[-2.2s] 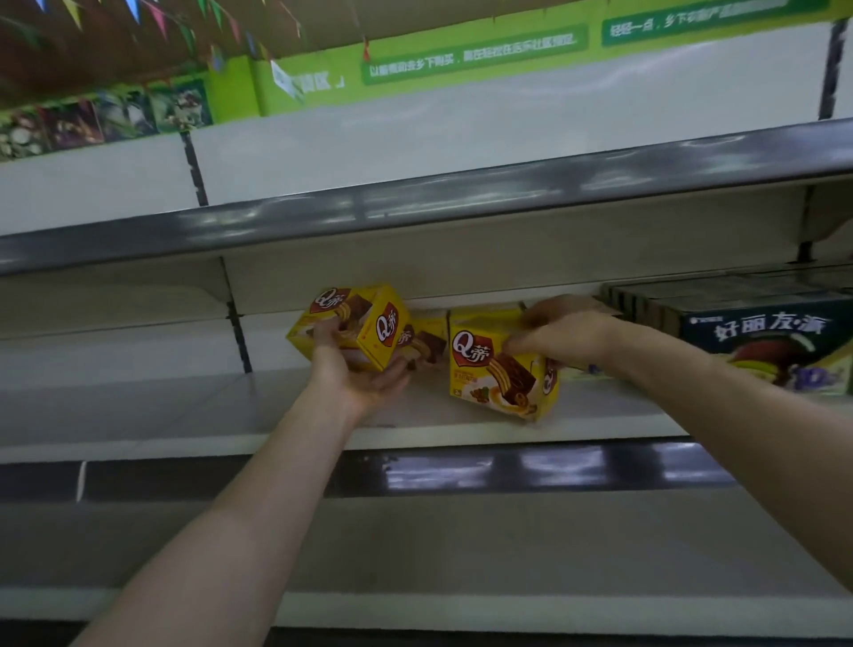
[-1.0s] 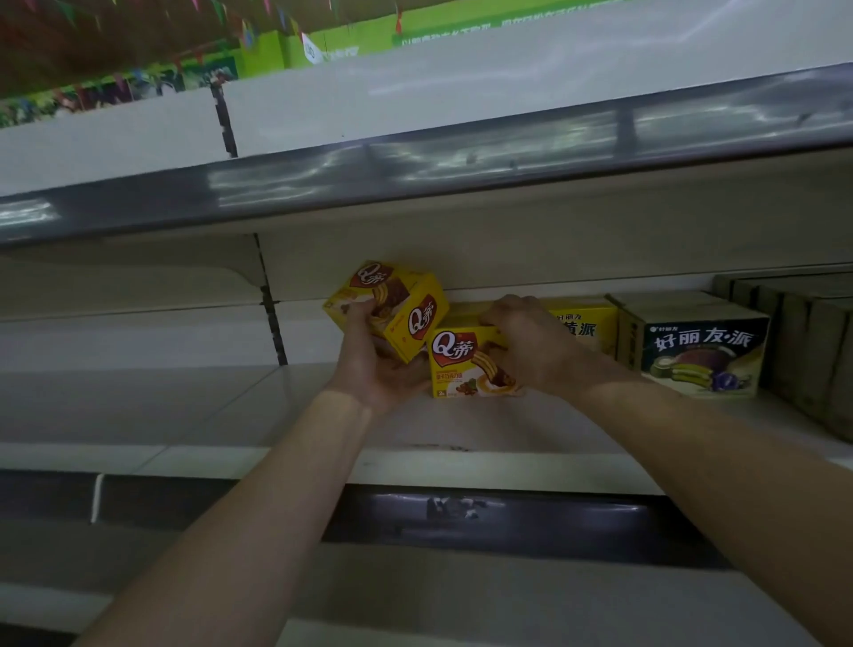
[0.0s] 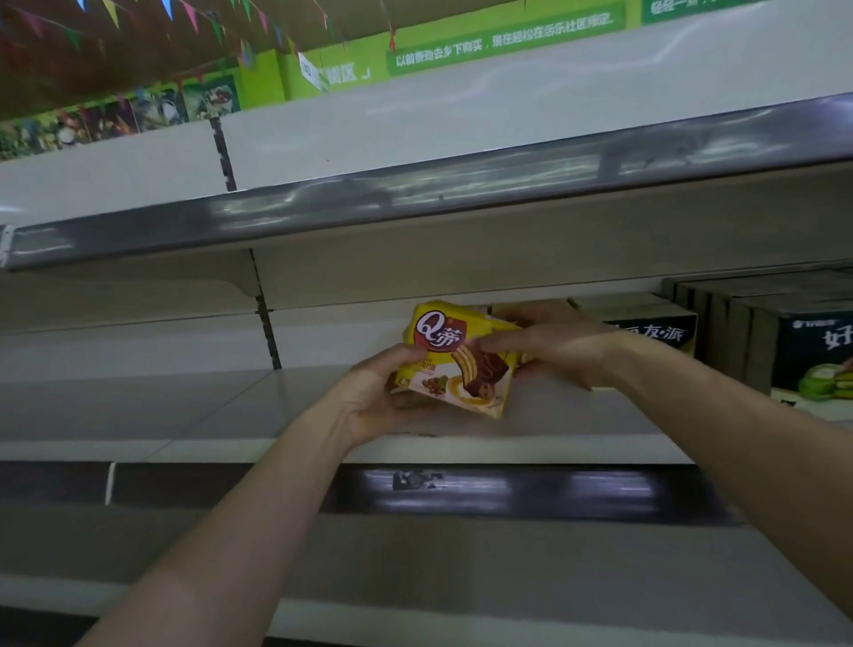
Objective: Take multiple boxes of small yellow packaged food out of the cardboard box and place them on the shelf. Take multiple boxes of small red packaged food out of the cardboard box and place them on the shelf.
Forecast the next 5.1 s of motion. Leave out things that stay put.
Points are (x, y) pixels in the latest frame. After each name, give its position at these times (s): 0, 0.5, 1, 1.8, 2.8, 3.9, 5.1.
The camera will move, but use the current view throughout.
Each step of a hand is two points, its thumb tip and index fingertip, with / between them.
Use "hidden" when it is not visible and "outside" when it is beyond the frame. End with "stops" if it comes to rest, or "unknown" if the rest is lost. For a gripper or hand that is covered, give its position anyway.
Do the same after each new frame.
yellow Q cake box: (457, 358) (452, 378) (445, 370) (434, 354) stops
left hand: (432, 360)/(435, 355) (427, 396)/(421, 366) (433, 383)/(395, 325) (486, 391)/(479, 340) unknown
right hand: (475, 350)/(475, 330) (478, 386)/(469, 321) (470, 374)/(467, 316) (523, 392)/(525, 374) unknown

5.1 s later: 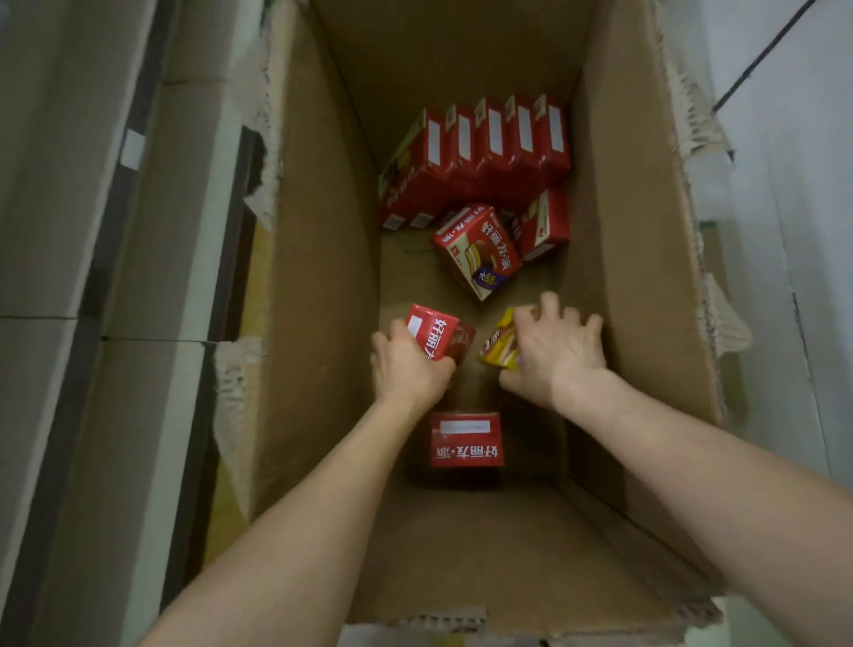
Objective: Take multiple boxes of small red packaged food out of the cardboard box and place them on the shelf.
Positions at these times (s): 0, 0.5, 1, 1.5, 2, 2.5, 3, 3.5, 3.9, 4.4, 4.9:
yellow Q cake box: (510, 339) (431, 128) hidden hidden hidden hidden hidden hidden hidden hidden hidden
small red choco pie box: (437, 335) (281, 192) hidden hidden hidden hidden hidden hidden hidden hidden hidden
left hand: (453, 356)/(402, 317) (298, 192)/(246, 201) unknown
right hand: (500, 376)/(520, 314) (421, 108)/(482, 45) unknown

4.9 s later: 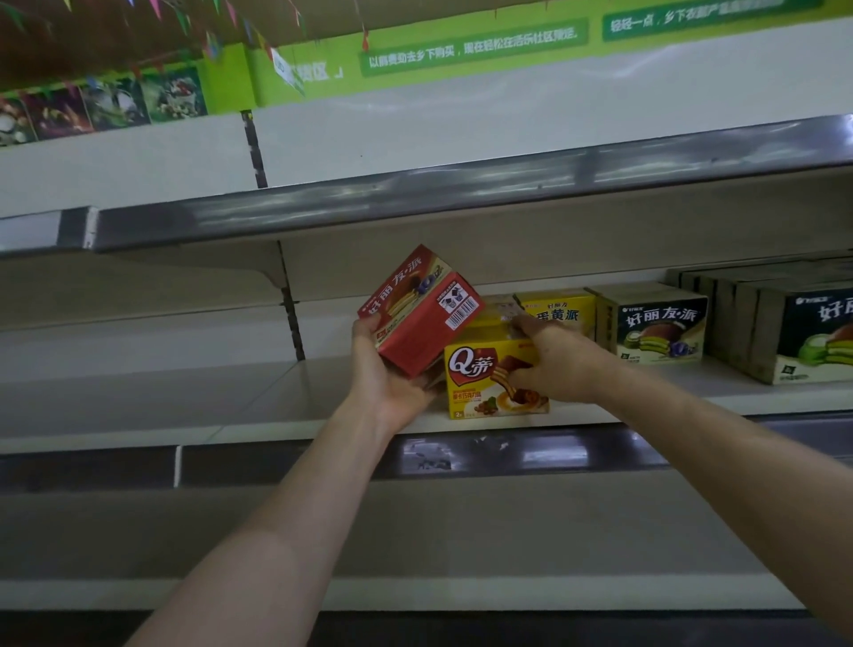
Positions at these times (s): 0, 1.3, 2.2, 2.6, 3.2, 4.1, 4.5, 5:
yellow Q cake box: (496, 376) (515, 368) stops
small red choco pie box: (420, 311) (365, 339) (391, 329) (376, 330) (386, 345) stops
left hand: (390, 308)/(428, 323) (366, 339)/(364, 340) (381, 336)/(385, 306) (371, 339)/(368, 313) (485, 369)/(482, 364) unknown
right hand: (506, 376)/(505, 329) (368, 348)/(374, 340) (387, 336)/(411, 298) (386, 341)/(403, 304) (487, 402)/(480, 413) unknown

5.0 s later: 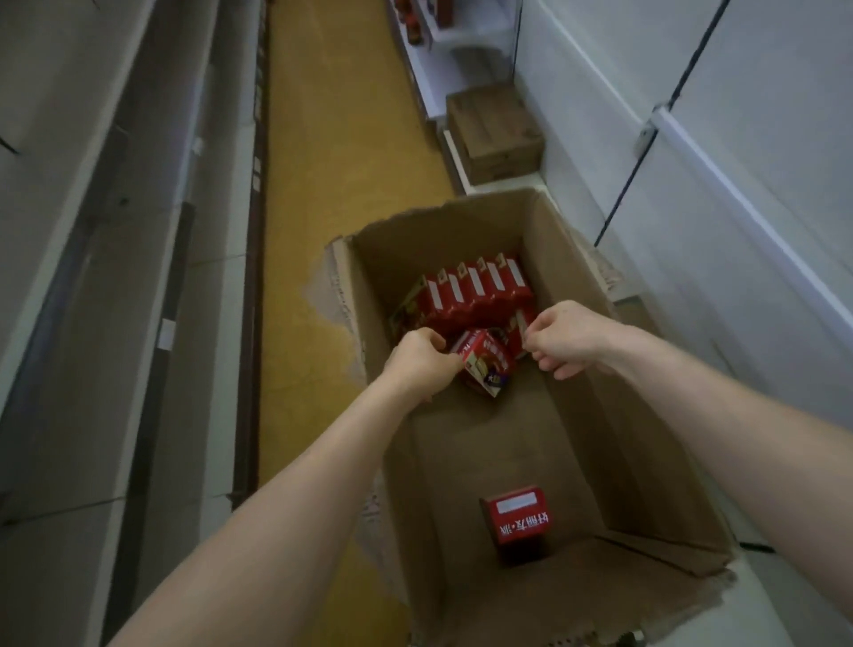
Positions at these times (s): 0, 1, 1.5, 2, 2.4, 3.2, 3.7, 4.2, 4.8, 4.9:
small red choco pie box: (517, 518) (511, 503) (516, 501) (538, 391) (504, 292) hidden hidden hidden hidden hidden
small red choco pie box with purple price label: (482, 360) (483, 357) (476, 400) (460, 387) (388, 316) hidden hidden hidden hidden hidden
left hand: (465, 351)/(445, 335) (489, 361)/(452, 361) (480, 396)/(446, 406) (463, 377)/(418, 385) (382, 298)/(359, 321) unknown
right hand: (526, 340)/(522, 337) (491, 517)/(505, 489) (485, 501)/(507, 482) (510, 383)/(528, 376) (482, 270)/(491, 259) unknown

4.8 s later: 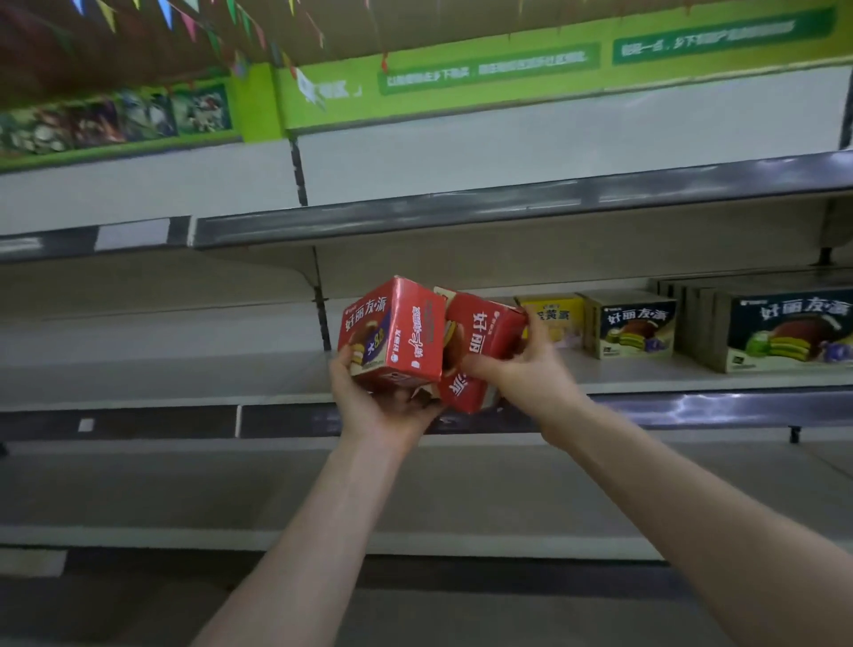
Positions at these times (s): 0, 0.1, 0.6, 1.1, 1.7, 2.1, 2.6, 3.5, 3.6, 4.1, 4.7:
small red choco pie box: (476, 350) (463, 354) (385, 315) (414, 339) (413, 341) (406, 317) stops
small red choco pie box with purple price label: (393, 334) (384, 338) (301, 307) (327, 319) (350, 315) (371, 307) (398, 317) (367, 300) (374, 317) (395, 351) (400, 350)
left hand: (359, 340)/(410, 336) (349, 339)/(398, 340) (275, 306)/(318, 311) (305, 307)/(331, 314) (327, 301)/(354, 311) (352, 289)/(375, 300) (381, 297)/(399, 317) (363, 303)/(363, 304) (371, 331)/(370, 329) (380, 377)/(382, 355) (390, 378)/(378, 331)
right hand: (457, 353)/(507, 308) (448, 364)/(482, 322) (367, 303)/(392, 298) (396, 339)/(391, 310) (395, 337)/(386, 320) (414, 308)/(408, 301) (454, 355)/(440, 316) (377, 291)/(386, 273) (387, 312)/(388, 283) (411, 338)/(404, 312) (411, 359)/(403, 313)

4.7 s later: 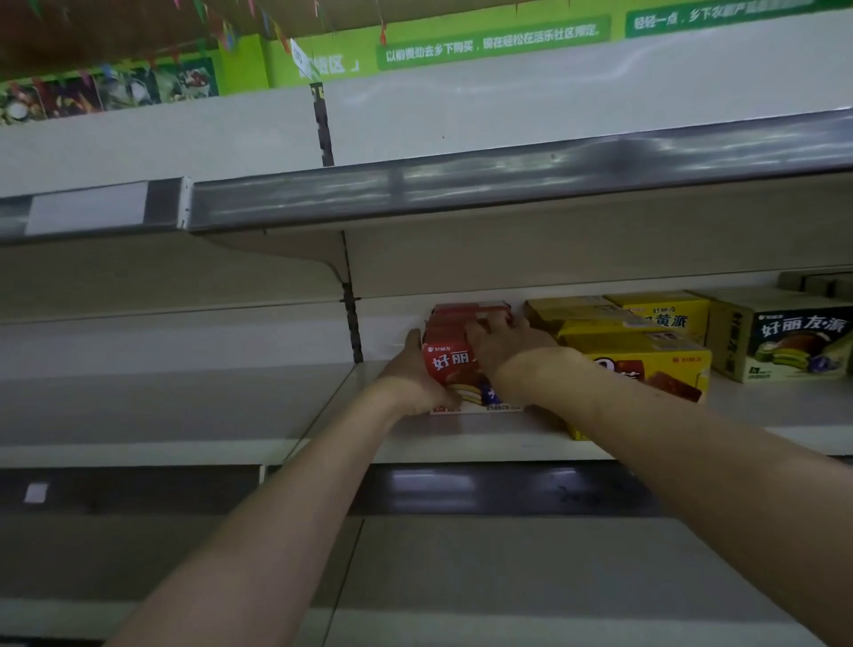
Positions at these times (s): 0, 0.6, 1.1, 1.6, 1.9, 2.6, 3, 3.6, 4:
left hand: (461, 412)/(435, 344) (471, 396)/(467, 379) (665, 518)/(672, 507) outside unknown
right hand: (491, 386)/(472, 321) (527, 436)/(505, 404) (720, 568)/(687, 518) outside unknown

